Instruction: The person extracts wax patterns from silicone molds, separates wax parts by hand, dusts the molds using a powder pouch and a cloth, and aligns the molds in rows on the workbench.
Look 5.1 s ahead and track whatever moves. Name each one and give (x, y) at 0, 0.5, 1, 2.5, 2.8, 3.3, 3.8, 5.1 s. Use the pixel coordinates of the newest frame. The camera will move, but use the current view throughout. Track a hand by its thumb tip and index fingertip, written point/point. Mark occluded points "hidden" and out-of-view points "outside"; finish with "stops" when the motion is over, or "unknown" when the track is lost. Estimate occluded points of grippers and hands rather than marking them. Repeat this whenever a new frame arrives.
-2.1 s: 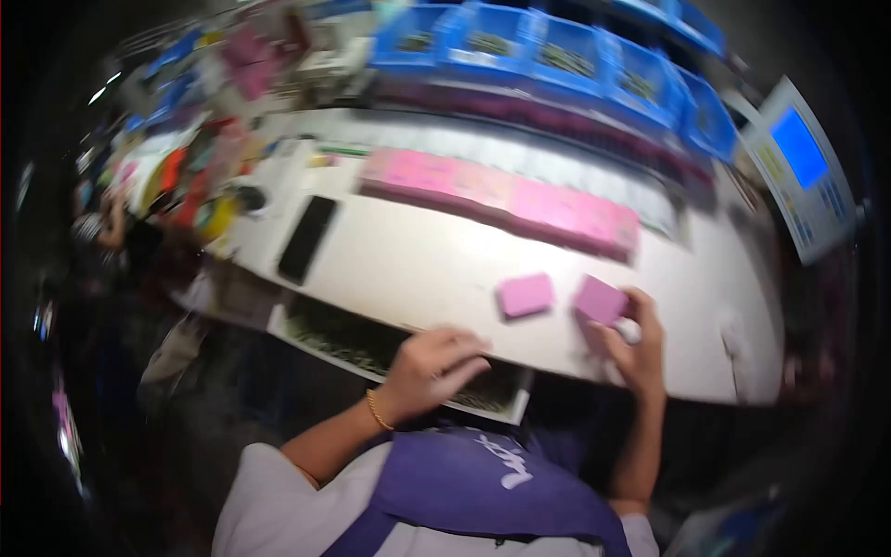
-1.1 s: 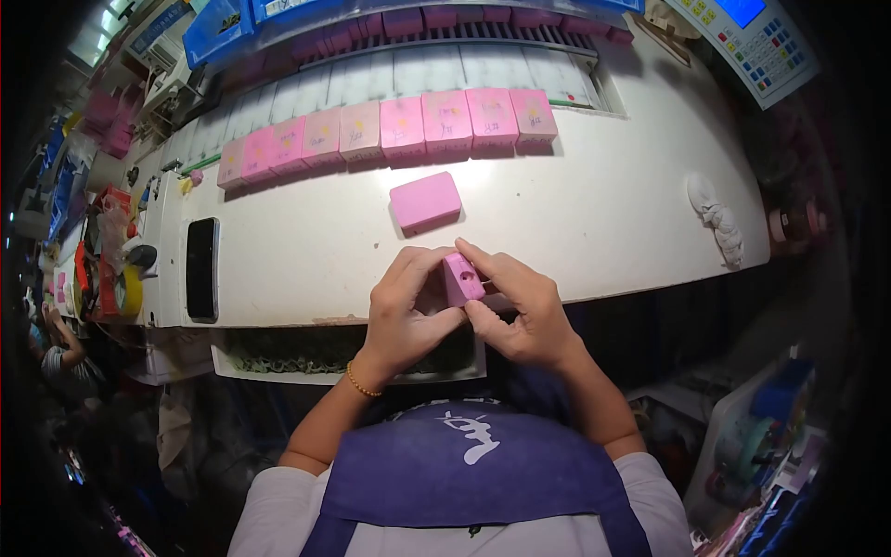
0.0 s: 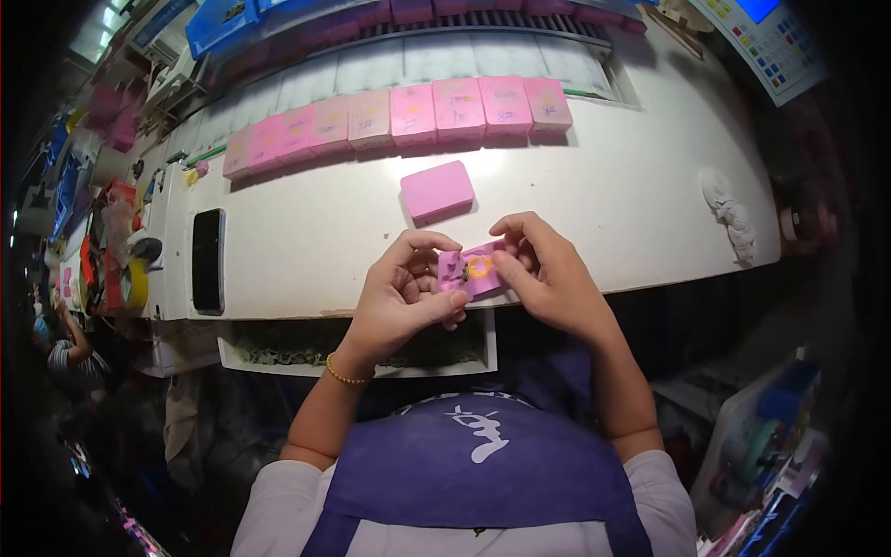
pink silicone mold: (471, 272) (489, 266) (477, 266) (443, 272) (440, 271) (438, 272) (438, 277) (460, 307)
dark green wax ring pattern: (458, 270) hidden hidden (476, 265) (522, 199) (532, 181) stops
white knotted powder pouch: (727, 214) (727, 214) (727, 214) (727, 214) (727, 214) (705, 214) (451, 255) (645, 224)
left hand: (460, 295)/(449, 246) (492, 287)/(479, 245) (484, 287)/(473, 244) (402, 268)/(378, 232) (477, 323)/(410, 217) (470, 329)/(391, 213) (468, 322)/(383, 215) (461, 322)/(450, 309)
right hand: (499, 257)/(500, 236) (498, 275)/(494, 259) (494, 276)/(499, 261) (492, 275)/(482, 272) (543, 231)/(540, 218) (707, 234)/(705, 193) (487, 284)/(436, 247) (471, 235)/(447, 235)

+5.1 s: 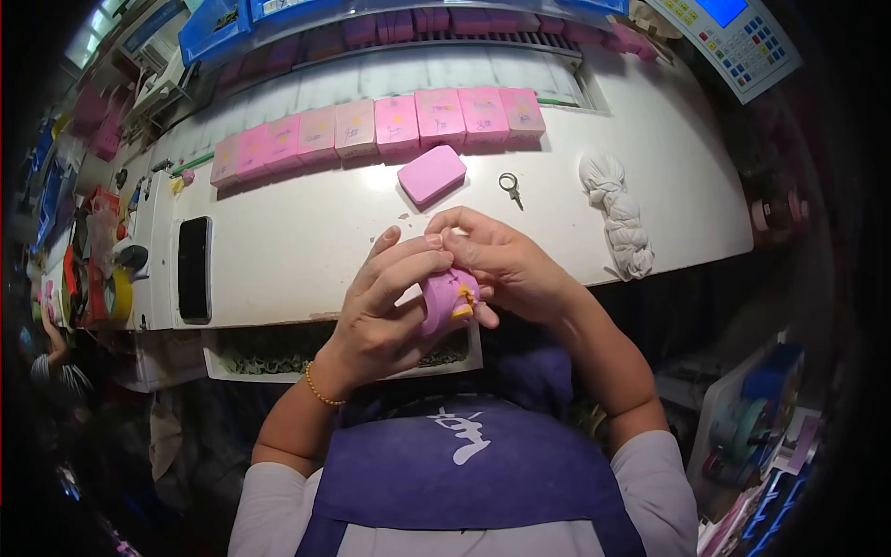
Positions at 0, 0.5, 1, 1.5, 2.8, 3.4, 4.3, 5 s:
pink silicone mold: (448, 299) (430, 275) (421, 293) (434, 308) (338, 268) (275, 245) (293, 99) (190, 132)
dark green wax ring pattern: (510, 185) (510, 185) (510, 185) (510, 185) (510, 185) (505, 189) (507, 181) (487, 198)
white knotted powder pouch: (615, 213) (583, 198) (548, 250) (606, 218) stops
left hand: (449, 315)/(439, 302) (446, 294)/(416, 288) (451, 295)/(445, 280) (452, 281)/(451, 258) (367, 266)/(353, 241) (291, 238)/(278, 218) (289, 86)/(271, 87) (445, 223)/(447, 196)
right hand: (458, 230)/(433, 232) (580, 239)/(575, 191) (563, 281)/(551, 240) (470, 356)/(456, 337) (513, 239)/(523, 214) (522, 207)/(531, 200) (507, 187)/(504, 167) (495, 198)/(499, 173)

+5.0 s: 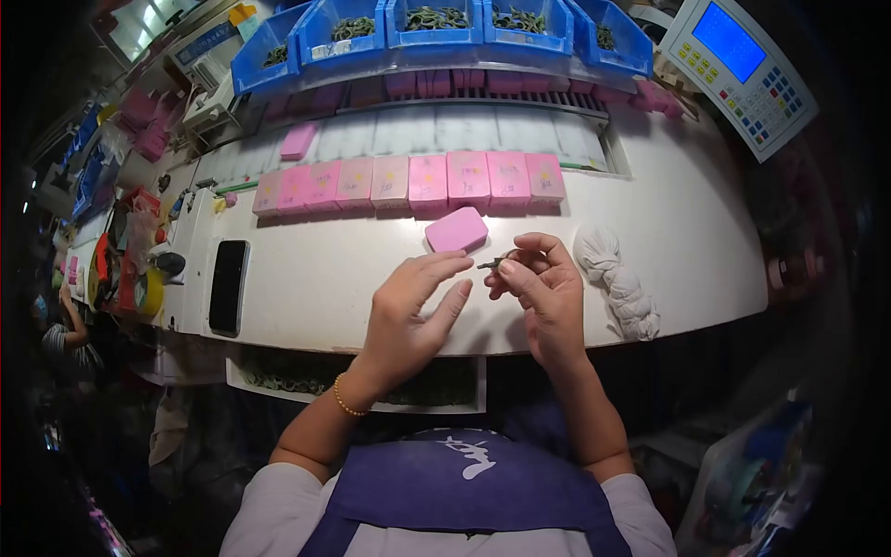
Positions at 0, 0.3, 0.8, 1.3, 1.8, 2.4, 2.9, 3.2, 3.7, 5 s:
dark green wax ring pattern: (503, 262) (496, 282) (492, 291) (488, 294) (474, 303) (507, 280) (530, 265) stops
small pale cloth with zigzag edges: hidden hidden hidden hidden hidden hidden hidden (177, 281) (177, 276) (114, 297)
left hand: (461, 284)/(465, 260) (468, 296)/(472, 279) (463, 306)/(465, 294) (465, 310)/(466, 298) (467, 314)/(466, 309) (421, 384)/(420, 373) (158, 286)/(162, 291) (162, 281)/(161, 280) (175, 281)/(174, 276) (256, 299)/(265, 290)
right hand: (507, 265)/(514, 241) (495, 289)/(510, 252) (494, 297)/(504, 250) (491, 298)/(502, 249) (481, 318)/(484, 274) (541, 282)/(543, 253) (560, 286)/(554, 270) (556, 290)/(548, 275) (179, 281)/(159, 260) (89, 245)/(95, 218)

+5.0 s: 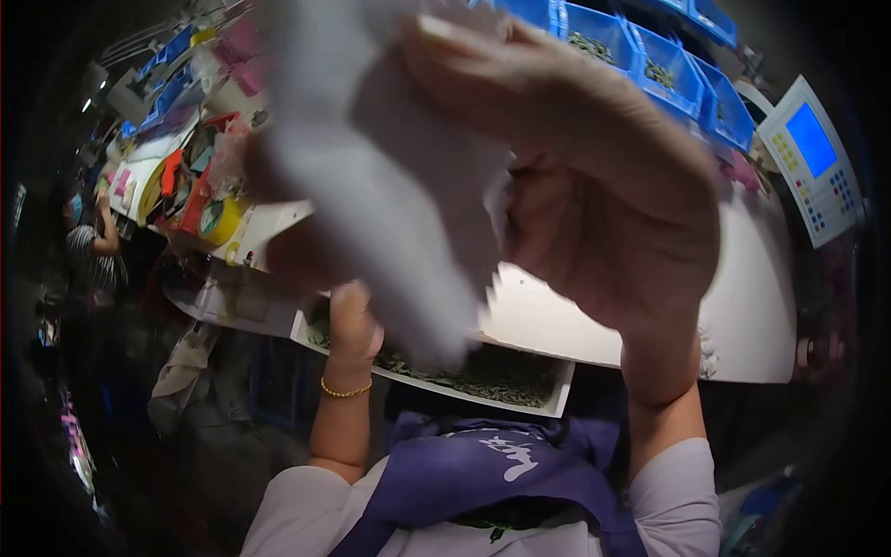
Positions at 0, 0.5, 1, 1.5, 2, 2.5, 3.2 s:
small pale cloth with zigzag edges: (397, 174) (445, 178) (724, 228) (817, 245) (810, 308) (567, 200) (561, 229)
left hand: (381, 257)/(393, 250) (401, 272)/(405, 246) (418, 262)/(426, 255) (424, 259)/(434, 253) (427, 261)/(437, 255) (493, 245)/(488, 223) (534, 233)/(528, 223)
right hand: (473, 81)/(389, 64) (608, 40)/(511, 6) (649, 4)/outside (770, 115)/(707, 57) (814, 193)/(770, 130) (601, 207)/(573, 184) (588, 233)/(560, 205)

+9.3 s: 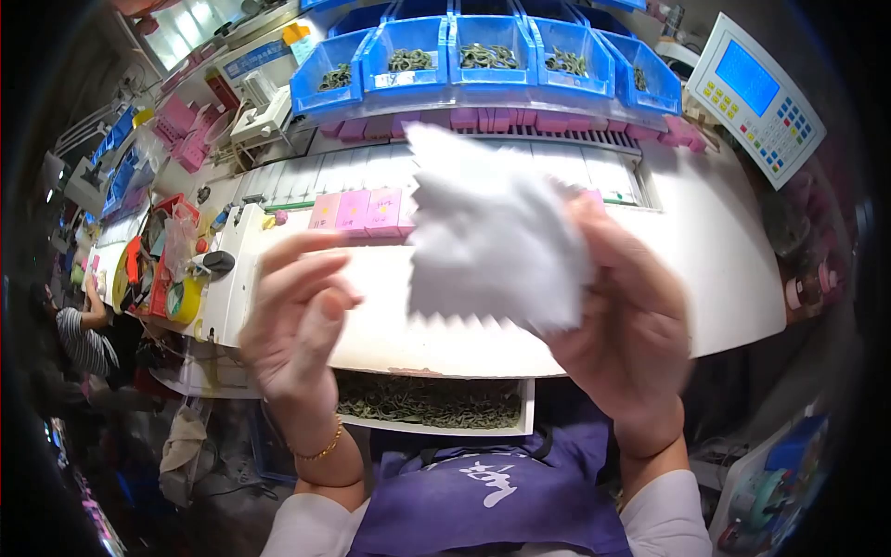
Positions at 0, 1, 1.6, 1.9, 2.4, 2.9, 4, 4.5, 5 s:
pink silicone mold: hidden (512, 262) (512, 262) (512, 262) (512, 262) (512, 262) (541, 315) (526, 329) (490, 318)
small pale cloth with zigzag edges: (490, 237) (391, 299) (340, 311) (270, 301) (212, 288) hidden hidden hidden hidden
small dark oval case: (219, 262) (219, 262) (219, 262) (219, 262) (200, 255) (212, 278) stops
left hand: (326, 299)/(334, 251) (364, 294)/(361, 285) (306, 308)/(324, 285) (259, 307)/(258, 305) (215, 298)/(206, 299) (199, 304)/(184, 299) (548, 343)/(543, 288) (531, 353)/(534, 307) (510, 340)/(503, 294)
right hand: (627, 215)/(562, 176) (418, 285)/(393, 272) (353, 299)/(348, 292) (280, 285)/(271, 277) (208, 272)/(191, 252) (238, 302)/(216, 261) (557, 349)/(574, 306) (544, 348)/(545, 312) (600, 299)/(603, 275)

